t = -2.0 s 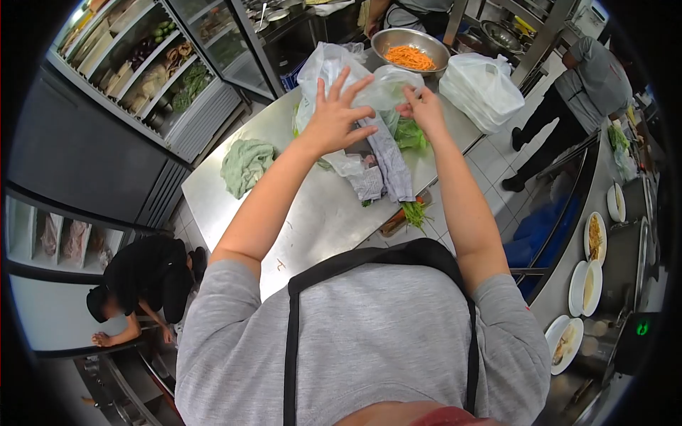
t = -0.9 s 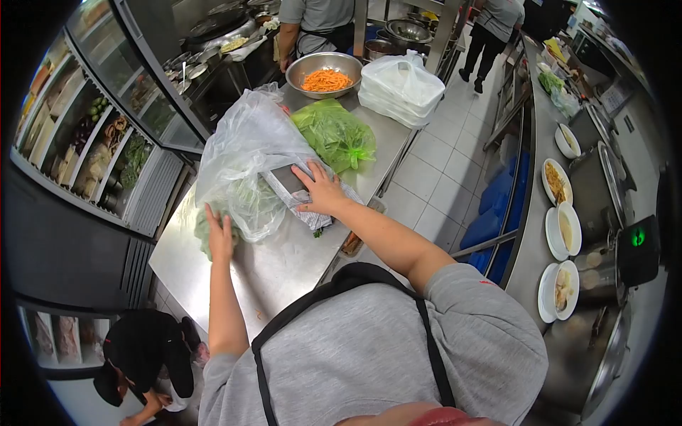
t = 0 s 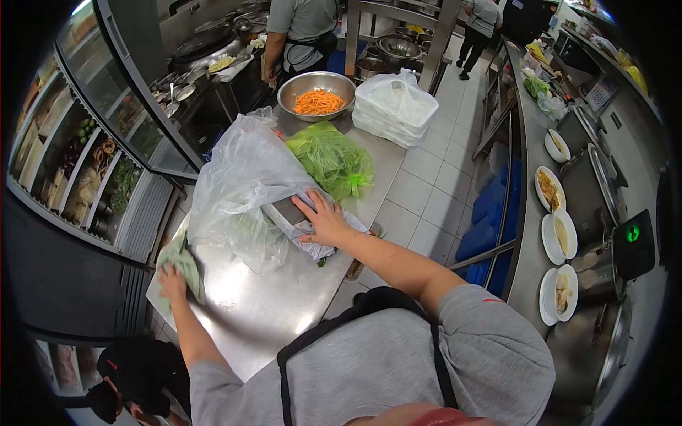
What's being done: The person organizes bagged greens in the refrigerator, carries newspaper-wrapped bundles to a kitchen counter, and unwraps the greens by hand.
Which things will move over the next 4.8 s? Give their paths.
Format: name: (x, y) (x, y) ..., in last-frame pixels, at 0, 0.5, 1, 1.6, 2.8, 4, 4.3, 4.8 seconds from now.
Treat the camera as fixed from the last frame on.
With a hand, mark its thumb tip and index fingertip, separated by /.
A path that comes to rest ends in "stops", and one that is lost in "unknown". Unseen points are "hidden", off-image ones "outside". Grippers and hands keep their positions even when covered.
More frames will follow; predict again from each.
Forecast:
thick newspaper-wrapped cilantro bundle: (294, 216) (293, 215) (291, 216) (281, 215) (338, 243) (333, 245) (345, 243) (340, 265)
large translucent plastic bag: (243, 183) (243, 183) (243, 183) (256, 182) (278, 215) (261, 229) (255, 240) (232, 266)
pale green cloth: (181, 266) (220, 272) (239, 310) (219, 337) stops
left hand: (178, 270)/(170, 263) (248, 270)/(241, 255) (219, 314)/(210, 301) (228, 185)/(238, 156) (264, 195)/(278, 168) (265, 226)/(272, 211) (262, 235)/(244, 199) (330, 300)/(282, 231)

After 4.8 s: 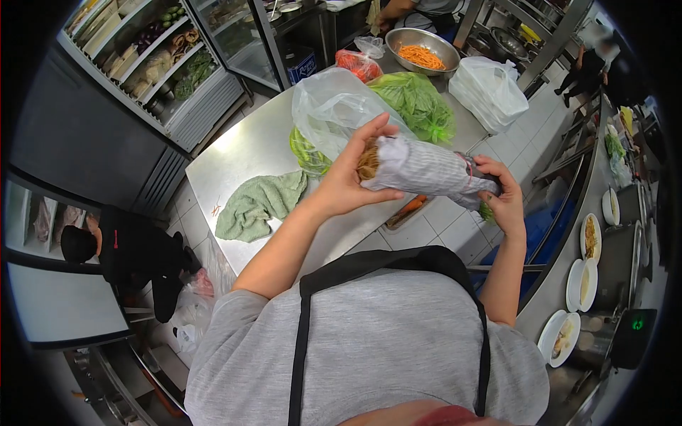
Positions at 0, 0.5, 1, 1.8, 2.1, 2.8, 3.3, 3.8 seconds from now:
thick newspaper-wrapped cilantro bundle: (426, 170) (414, 159) (373, 163) (350, 98) (419, 123) (469, 201) (468, 190) (464, 181)
left hand: (401, 202)/(388, 115) (374, 221)/(366, 153) (341, 224)/(330, 168) (366, 172)/(350, 130) (409, 141)/(374, 80) (438, 191)/(442, 178) (423, 206)/(430, 195) (414, 187)/(412, 180)
right hand: (479, 198)/(478, 171) (398, 200)/(383, 195) (430, 176)/(448, 142) (399, 200)/(434, 121) (445, 200)/(469, 161) (481, 201)/(503, 190) stops

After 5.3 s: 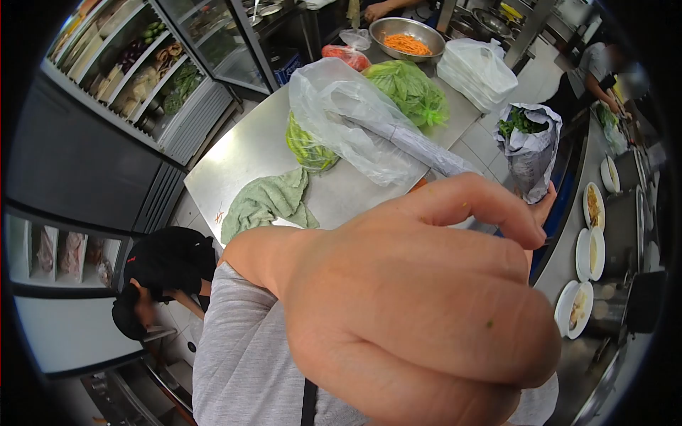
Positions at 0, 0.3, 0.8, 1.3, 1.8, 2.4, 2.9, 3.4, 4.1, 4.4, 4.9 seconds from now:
thick newspaper-wrapped cilantro bundle: (530, 152) (549, 180) (565, 179) (550, 157) (566, 176) (567, 113) (557, 112) (561, 87) (572, 76) (583, 64) (569, 51)
thin newspaper-wrapped bundle of greens: (416, 146) (416, 146) (416, 146) (430, 151) (422, 128) (371, 121) (371, 121) (371, 121) hidden hidden hidden
large translucent plastic bag: (346, 117) (346, 117) (346, 117) (341, 115) (335, 97) (307, 69) (307, 69) (307, 69) hidden hidden hidden
left hand: (491, 419)/(480, 364) (511, 369)/(494, 315) (478, 168)/(481, 161) (382, 143)/(404, 119) (380, 110)/(394, 92) (543, 139)/(546, 77) (552, 123)/(545, 90) (563, 100)/(551, 81) (577, 76)/(564, 70) (587, 66)/(578, 59) (572, 48)/(559, 43)
right hand: (518, 187)/(545, 179) (532, 213)/(559, 208) (536, 204)/(564, 206) (527, 190)/(553, 186) (537, 203)/(564, 203) (530, 156)/(555, 149) (562, 144)/(570, 131) (550, 123)/(554, 120) (578, 93)/(578, 88) (585, 79)/(587, 77) (574, 75)/(574, 73)

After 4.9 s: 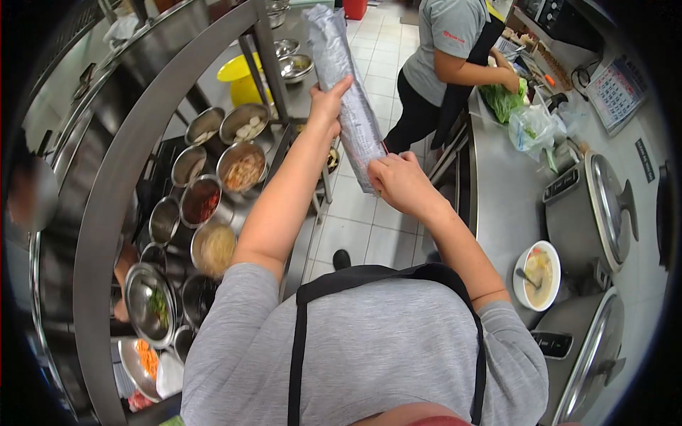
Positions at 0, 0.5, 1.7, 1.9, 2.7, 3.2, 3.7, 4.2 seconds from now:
thick newspaper-wrapped cilantro bundle: (346, 98) (359, 52) (332, 4) (341, 0) (374, 5) outside outside (396, 5)
left hand: (353, 78)/(323, 84) (362, 43)/(343, 50) outside/(322, 6) (344, 1)/(338, 1) outside outside outside (397, 5)/(388, 7)
right hand: (380, 181)/(378, 177) (387, 117)/(391, 114) (367, 18)/(376, 20) (372, 0)/(373, 6) outside/(386, 3) outside (391, 2)/(390, 3) (394, 10)/(400, 10)

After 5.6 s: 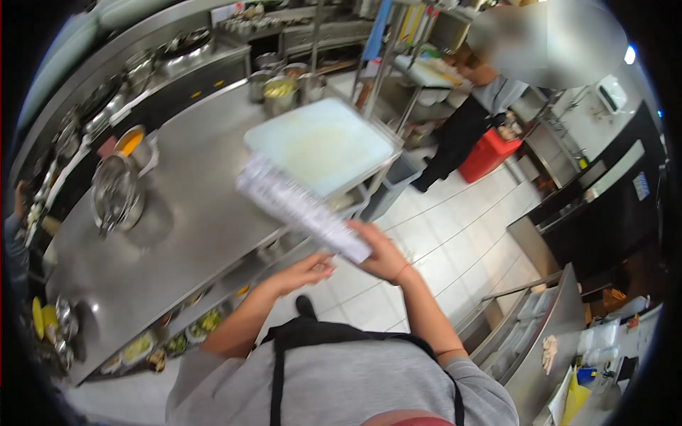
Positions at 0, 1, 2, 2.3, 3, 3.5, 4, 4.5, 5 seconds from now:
thick newspaper-wrapped cilantro bundle: (302, 209) (330, 152) (329, 148) (314, 127) (322, 135) (326, 146) (317, 156) (307, 167) (299, 186)
left hand: (330, 272)/(333, 258) (341, 160)/(324, 138) (339, 153)/(322, 139) (319, 138)/(306, 122) (321, 143)/(311, 130) (314, 120)/(306, 113) unknown
right hand: (355, 257)/(349, 222) (353, 155)/(335, 146) (346, 174)/(344, 169) (356, 166)/(350, 156) (352, 172)/(346, 161) (341, 150)/(333, 140) unknown

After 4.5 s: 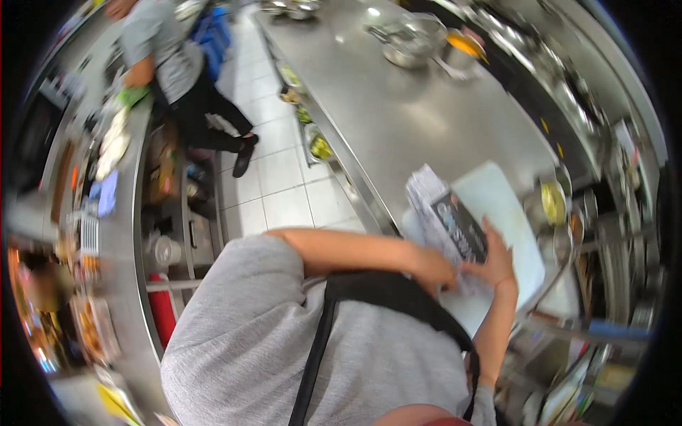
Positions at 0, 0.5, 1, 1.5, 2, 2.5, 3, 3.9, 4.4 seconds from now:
thick newspaper-wrapped cilantro bundle: (450, 226) (418, 206) (170, 175) (111, 159) (109, 202) (98, 198) (108, 202) (105, 203) (108, 207)
lavender-blue cloth: (107, 194) (107, 194) (107, 194) (107, 194) (107, 194) (101, 196) (81, 190) (81, 190) hidden
left hand: (429, 297)/(439, 289) (297, 255)/(296, 246) (180, 239)/(180, 225) (120, 182)/(113, 180) (113, 223)/(105, 219) (100, 200)/(96, 200) (108, 202)/(103, 195) (103, 207)/(92, 200) (95, 221)/(91, 221)
right hand: (468, 267)/(490, 219) (437, 241)/(437, 191) (188, 180)/(171, 149) (109, 163)/(114, 151) (119, 182)/(120, 183) (107, 189)/(105, 192) (98, 176)/(98, 180) (115, 179)/(116, 180) (129, 173)/(120, 178)

